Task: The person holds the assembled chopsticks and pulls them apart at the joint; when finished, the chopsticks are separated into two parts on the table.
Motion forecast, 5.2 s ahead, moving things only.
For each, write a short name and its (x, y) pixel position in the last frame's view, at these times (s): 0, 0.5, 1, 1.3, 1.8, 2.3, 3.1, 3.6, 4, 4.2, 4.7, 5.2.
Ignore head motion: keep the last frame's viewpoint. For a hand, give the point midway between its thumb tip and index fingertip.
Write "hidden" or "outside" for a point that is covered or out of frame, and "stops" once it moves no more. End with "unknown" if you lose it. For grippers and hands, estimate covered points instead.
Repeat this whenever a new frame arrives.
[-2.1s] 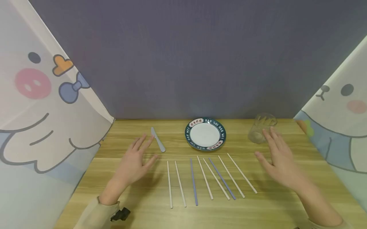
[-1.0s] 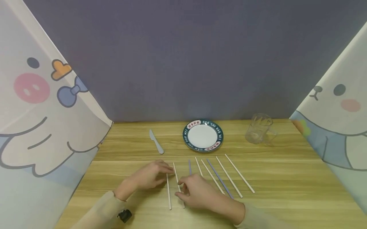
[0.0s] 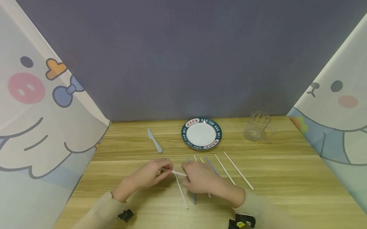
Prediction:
white chopstick tip half: (169, 170) (184, 160) (187, 160) (186, 161) (191, 155) (192, 160) (194, 158) (193, 159) (171, 150) (159, 152) (157, 170) (157, 172)
white chopstick handle half: (183, 174) (200, 159) (205, 160) (205, 161) (208, 154) (210, 159) (212, 157) (212, 158) (236, 138) (250, 137) (251, 157) (250, 161)
left hand: (171, 176) (187, 165) (191, 165) (190, 166) (198, 159) (198, 165) (200, 163) (199, 164) (177, 155) (162, 156) (158, 174) (158, 177)
right hand: (186, 183) (201, 166) (206, 166) (206, 167) (210, 160) (212, 166) (214, 165) (214, 165) (233, 149) (250, 145) (252, 160) (250, 165)

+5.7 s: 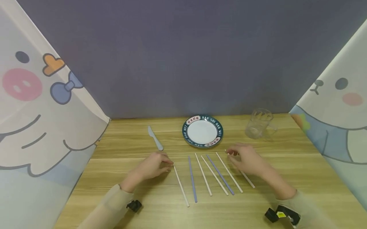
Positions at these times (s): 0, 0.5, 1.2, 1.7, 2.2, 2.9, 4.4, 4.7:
white chopstick tip half: (177, 175) (177, 174) (176, 172) (187, 155) (196, 154) (197, 156) (198, 157) (192, 153)
white chopstick handle half: (185, 195) (184, 195) (190, 191) (201, 156) (210, 155) (212, 156) (213, 157) (223, 148)
left hand: (170, 170) (174, 172) (172, 172) (192, 160) (202, 159) (202, 161) (203, 161) (191, 155)
right hand: (229, 158) (192, 180) (185, 188) (199, 161) (206, 160) (211, 162) (212, 163) (222, 154)

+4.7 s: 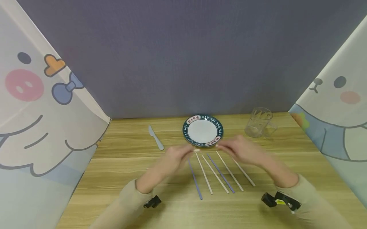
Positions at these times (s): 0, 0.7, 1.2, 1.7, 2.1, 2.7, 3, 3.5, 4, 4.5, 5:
white chopstick tip half: (193, 151) (162, 168) (163, 176) (161, 176) (162, 172) stops
white chopstick handle half: (223, 147) (255, 152) (253, 162) (254, 164) (254, 164) (256, 164) (258, 165) stops
blue chopstick tip half: (192, 169) (192, 169) (192, 169) (192, 169) (192, 169) (192, 169) (192, 169) (193, 170) (195, 172) (193, 161) (194, 153)
blue chopstick handle half: (198, 188) (198, 188) (198, 188) (198, 188) (198, 188) (198, 188) (198, 188) (199, 190) (202, 189) (206, 165) (208, 153)
left hand: (192, 154) (164, 173) (162, 181) (160, 181) (160, 177) (178, 167) (186, 164) (190, 167) (190, 172) (194, 165) (197, 155)
right hand: (223, 153) (254, 154) (253, 165) (254, 168) (254, 168) (235, 161) (221, 161) (203, 174) (198, 184) (203, 169) (205, 157)

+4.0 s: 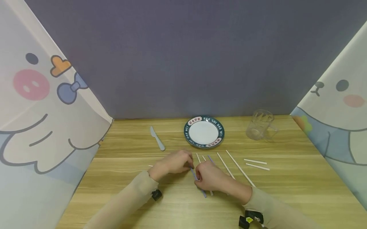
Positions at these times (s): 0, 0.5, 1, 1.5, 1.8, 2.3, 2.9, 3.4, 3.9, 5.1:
blue chopstick tip half: (193, 172) (191, 161) (192, 153) (193, 154) (186, 158) (172, 160) (164, 175) (164, 178) (163, 173) hidden
blue chopstick handle half: (202, 189) (205, 166) (208, 154) (211, 154) (223, 154) (246, 155) (254, 167) (252, 169) (251, 168) (257, 170)
left hand: (190, 172) (194, 166) (197, 156) (197, 158) (192, 162) (174, 165) (166, 180) (165, 183) (163, 178) (196, 171)
right hand: (198, 185) (204, 170) (205, 158) (209, 158) (220, 157) (243, 158) (252, 169) (252, 175) (252, 172) (218, 175)

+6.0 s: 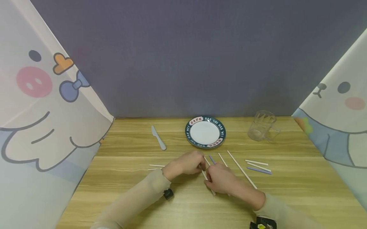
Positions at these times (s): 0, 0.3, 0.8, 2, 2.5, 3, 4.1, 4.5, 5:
white chopstick tip half: (203, 171) (202, 169) (201, 155) (202, 158) (172, 154) (166, 170) (166, 177) (160, 179) (160, 179)
white chopstick handle half: (210, 186) (215, 174) (215, 155) (217, 158) (254, 146) (255, 162) (257, 172) (259, 173) (262, 174)
white chopstick tip half: (207, 161) (207, 161) (207, 161) (207, 161) (207, 161) (207, 161) (207, 161) (207, 161) (212, 167)
left hand: (203, 174) (201, 173) (206, 159) (204, 162) (174, 158) (167, 174) (169, 179) (188, 168) (211, 168)
right hand: (209, 186) (213, 179) (212, 162) (216, 163) (253, 152) (258, 166) (255, 174) (239, 172) (223, 179)

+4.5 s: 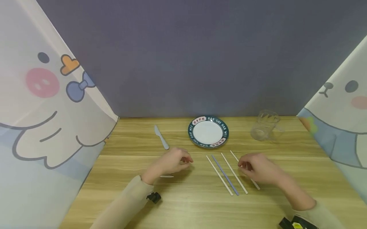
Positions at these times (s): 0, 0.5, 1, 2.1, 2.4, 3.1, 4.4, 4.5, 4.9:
white chopstick tip half: (213, 165) (213, 166) (214, 172) (207, 150) (184, 144) (170, 155) (166, 180) stops
white chopstick handle half: (226, 185) (226, 185) (228, 187) (221, 151) (244, 138) (263, 153) (260, 177) (260, 177) hidden
left hand: (190, 167) (213, 167) (213, 174) (211, 154) (190, 148) (173, 159) (167, 186) (167, 185) (183, 175)
right hand: (241, 172) (226, 179) (224, 185) (220, 156) (241, 146) (264, 157) (261, 183) (260, 182) (238, 175)

